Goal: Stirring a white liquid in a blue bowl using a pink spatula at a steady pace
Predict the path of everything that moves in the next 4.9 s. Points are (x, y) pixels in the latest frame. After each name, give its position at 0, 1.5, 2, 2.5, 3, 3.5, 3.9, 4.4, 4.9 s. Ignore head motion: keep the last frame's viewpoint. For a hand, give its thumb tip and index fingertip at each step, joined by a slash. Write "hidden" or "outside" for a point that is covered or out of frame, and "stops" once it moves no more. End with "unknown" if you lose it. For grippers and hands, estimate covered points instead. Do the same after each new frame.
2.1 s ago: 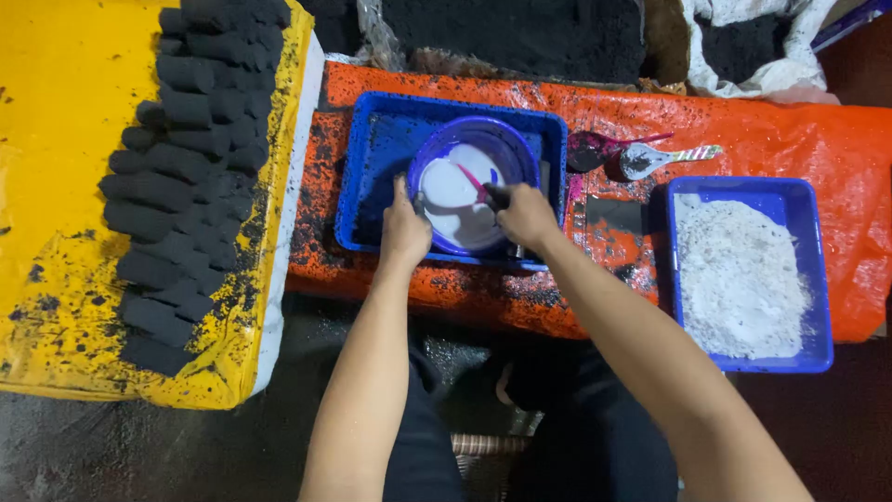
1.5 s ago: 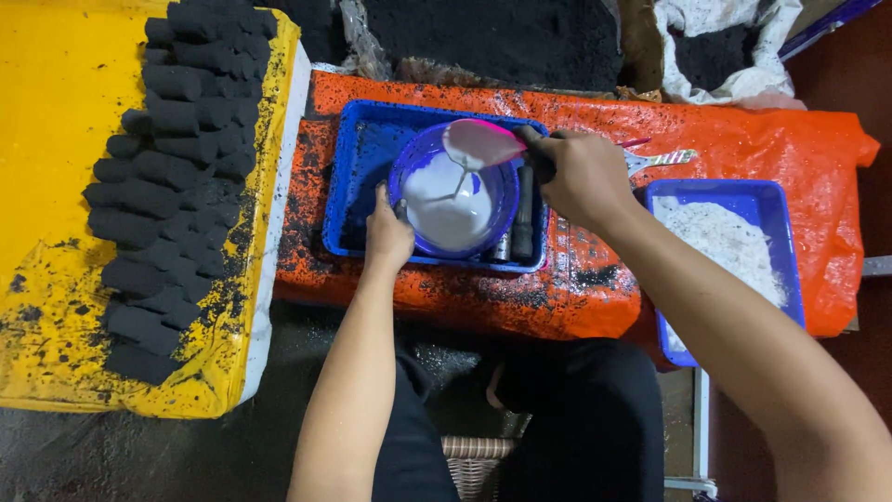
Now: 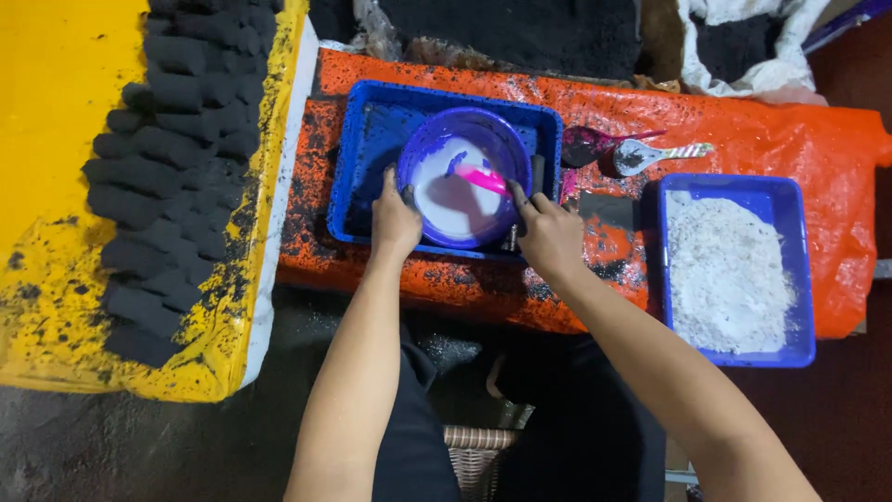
pink spatula: (493, 185) (500, 203) (465, 183) (502, 155) (516, 170) (467, 199) (489, 169) (496, 154) (507, 181)
right hand: (528, 229)/(520, 202) (528, 223)/(523, 212) (484, 207)/(478, 203) (550, 197)/(533, 167) (549, 188)/(540, 174) (491, 225)/(487, 215) (533, 199)/(517, 179) (552, 179)/(531, 167) (544, 206)/(538, 199)

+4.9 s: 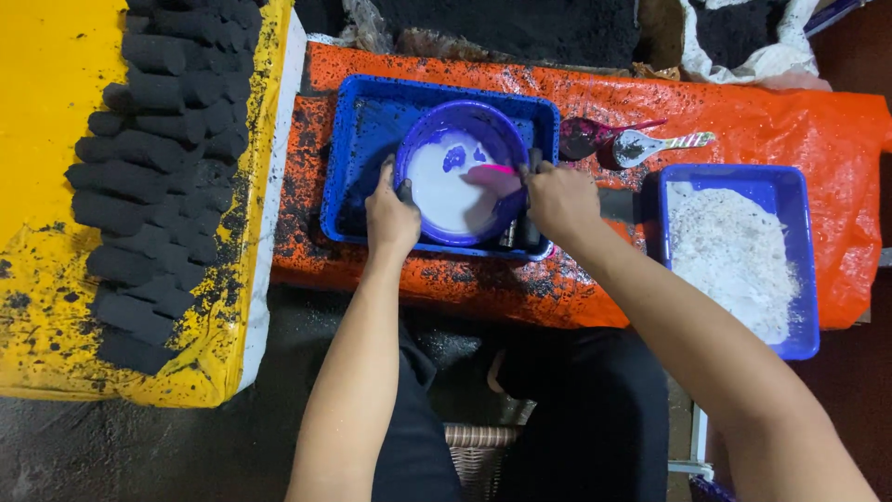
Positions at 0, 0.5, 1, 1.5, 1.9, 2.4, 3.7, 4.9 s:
pink spatula: (503, 177) (464, 188) (479, 153) (475, 183) (486, 195) (485, 175) (453, 232) (474, 197)
right hand: (542, 202)/(535, 195) (485, 209)/(484, 200) (534, 187)/(510, 162) (527, 214)/(505, 191) (526, 229)/(509, 199) (510, 220)/(509, 199) (479, 252)/(486, 250) (515, 211)/(501, 197)

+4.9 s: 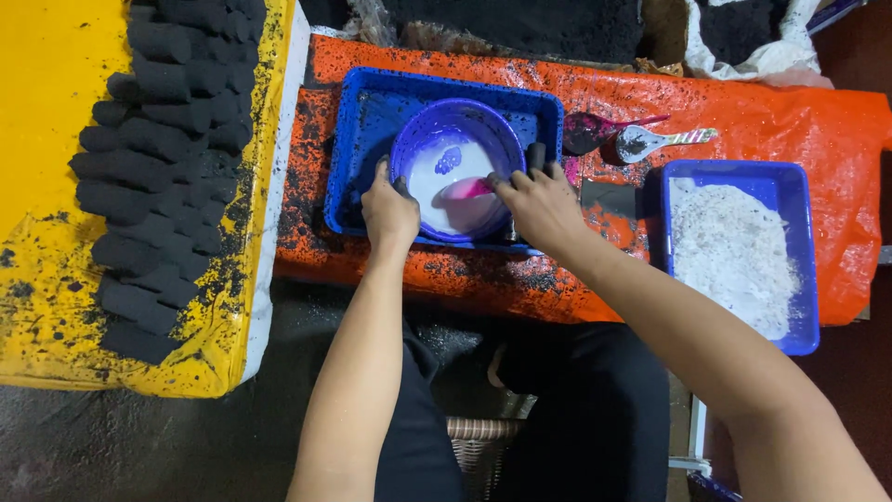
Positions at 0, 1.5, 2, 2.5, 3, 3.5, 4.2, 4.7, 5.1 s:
pink spatula: (477, 188) (487, 151) (500, 175) (462, 179) (458, 160) (449, 174) (492, 150) stops
left hand: (398, 182)/(388, 164) (401, 176)/(393, 157) (406, 178)/(399, 155) (407, 177)/(396, 154) (413, 175)/(394, 156) (429, 181)/(398, 166) (465, 192)/(454, 137) (477, 195)/(464, 145) (478, 193)/(463, 153)
right hand: (518, 203)/(504, 189) (534, 168)/(518, 150) (527, 183)/(529, 181) (487, 207)/(484, 197) (497, 177)/(478, 159) (486, 206)/(473, 182) (533, 190)/(515, 158) (533, 187)/(523, 173) (533, 188)/(519, 161)

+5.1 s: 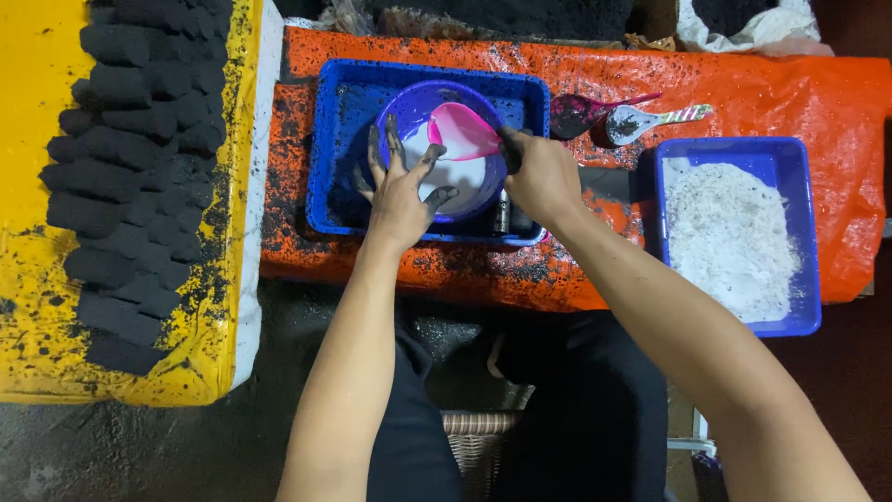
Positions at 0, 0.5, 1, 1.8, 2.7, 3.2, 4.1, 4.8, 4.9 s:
pink spatula: (477, 135) (478, 140) (472, 143) (482, 139) (475, 159) (458, 163) (424, 160) (489, 149) (487, 163)
left hand: (459, 187)/(443, 145) (412, 174)/(413, 167) (417, 201)/(426, 170) (419, 173)/(419, 171) (414, 186)/(437, 163) (394, 180)/(354, 151) (387, 175)/(373, 137) stops
right hand: (517, 179)/(502, 150) (521, 177)/(503, 138) (517, 178)/(495, 144) (525, 171)/(506, 137) (506, 197)/(497, 164) (493, 198)/(481, 174) (464, 182)/(456, 178) (518, 157)/(516, 145) (516, 168)/(514, 161)

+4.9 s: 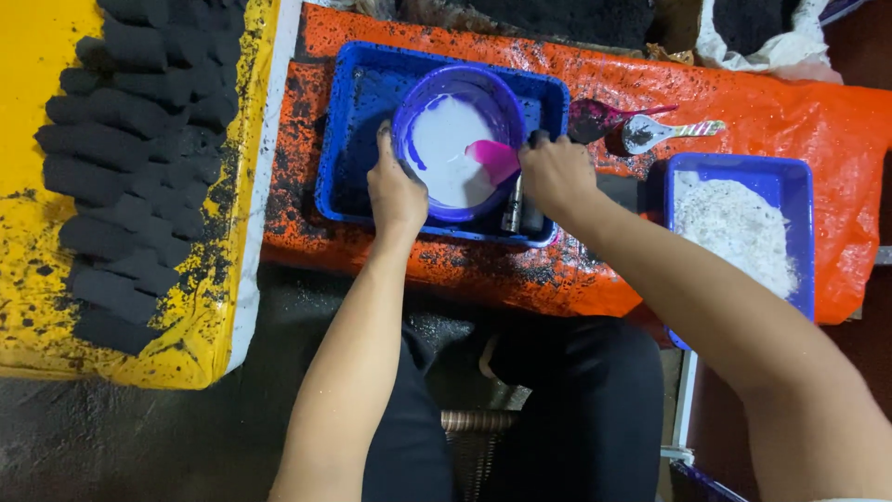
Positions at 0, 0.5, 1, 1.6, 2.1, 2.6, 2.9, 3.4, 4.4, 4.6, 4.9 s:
pink spatula: (505, 160) (455, 163) (487, 117) (495, 82) (501, 144) (452, 158) (467, 131) (499, 92) (482, 159) (494, 169) (453, 162)
left hand: (405, 167)/(388, 127) (403, 165)/(390, 129) (396, 166)/(386, 132) (409, 171)/(385, 134) (394, 165)/(379, 134) (393, 157)/(382, 133) (387, 156)/(374, 134) (383, 160)/(368, 136) (385, 157)/(371, 132) (388, 156)/(375, 131) (393, 161)/(381, 134)
right hand: (534, 167)/(532, 160) (479, 190)/(478, 180) (524, 162)/(511, 144) (546, 95)/(518, 53) (528, 152)/(528, 146) (481, 180)/(478, 176) (497, 157)/(490, 144) (555, 119)/(530, 76) (511, 167)/(506, 162) (528, 161)/(526, 156) (493, 178)/(488, 163)

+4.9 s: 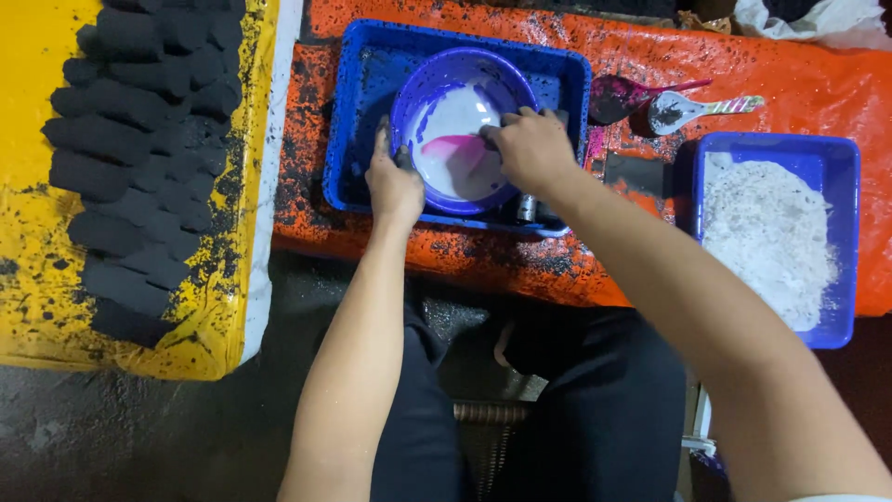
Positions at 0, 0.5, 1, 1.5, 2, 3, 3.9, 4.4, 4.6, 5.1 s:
pink spatula: (464, 148) (502, 124) (462, 132) (516, 143) (468, 151) (521, 124) (477, 118) (522, 68) (513, 83) (514, 143)
left hand: (401, 149)/(388, 120) (400, 146)/(386, 119) (405, 147)/(393, 117) (410, 150)/(401, 121) (411, 156)/(396, 129) (410, 159)/(396, 124) (410, 155)/(401, 127) (428, 160)/(393, 127) (408, 154)/(395, 125) (409, 153)/(397, 127)
right hand: (507, 165)/(501, 148) (541, 132)/(533, 121) (496, 142)/(483, 130) (537, 142)/(536, 140) (491, 171)/(499, 161) (545, 140)/(544, 125) (513, 147)/(507, 135) (560, 72)/(548, 37) (543, 83)/(536, 61) (538, 146)/(539, 145)

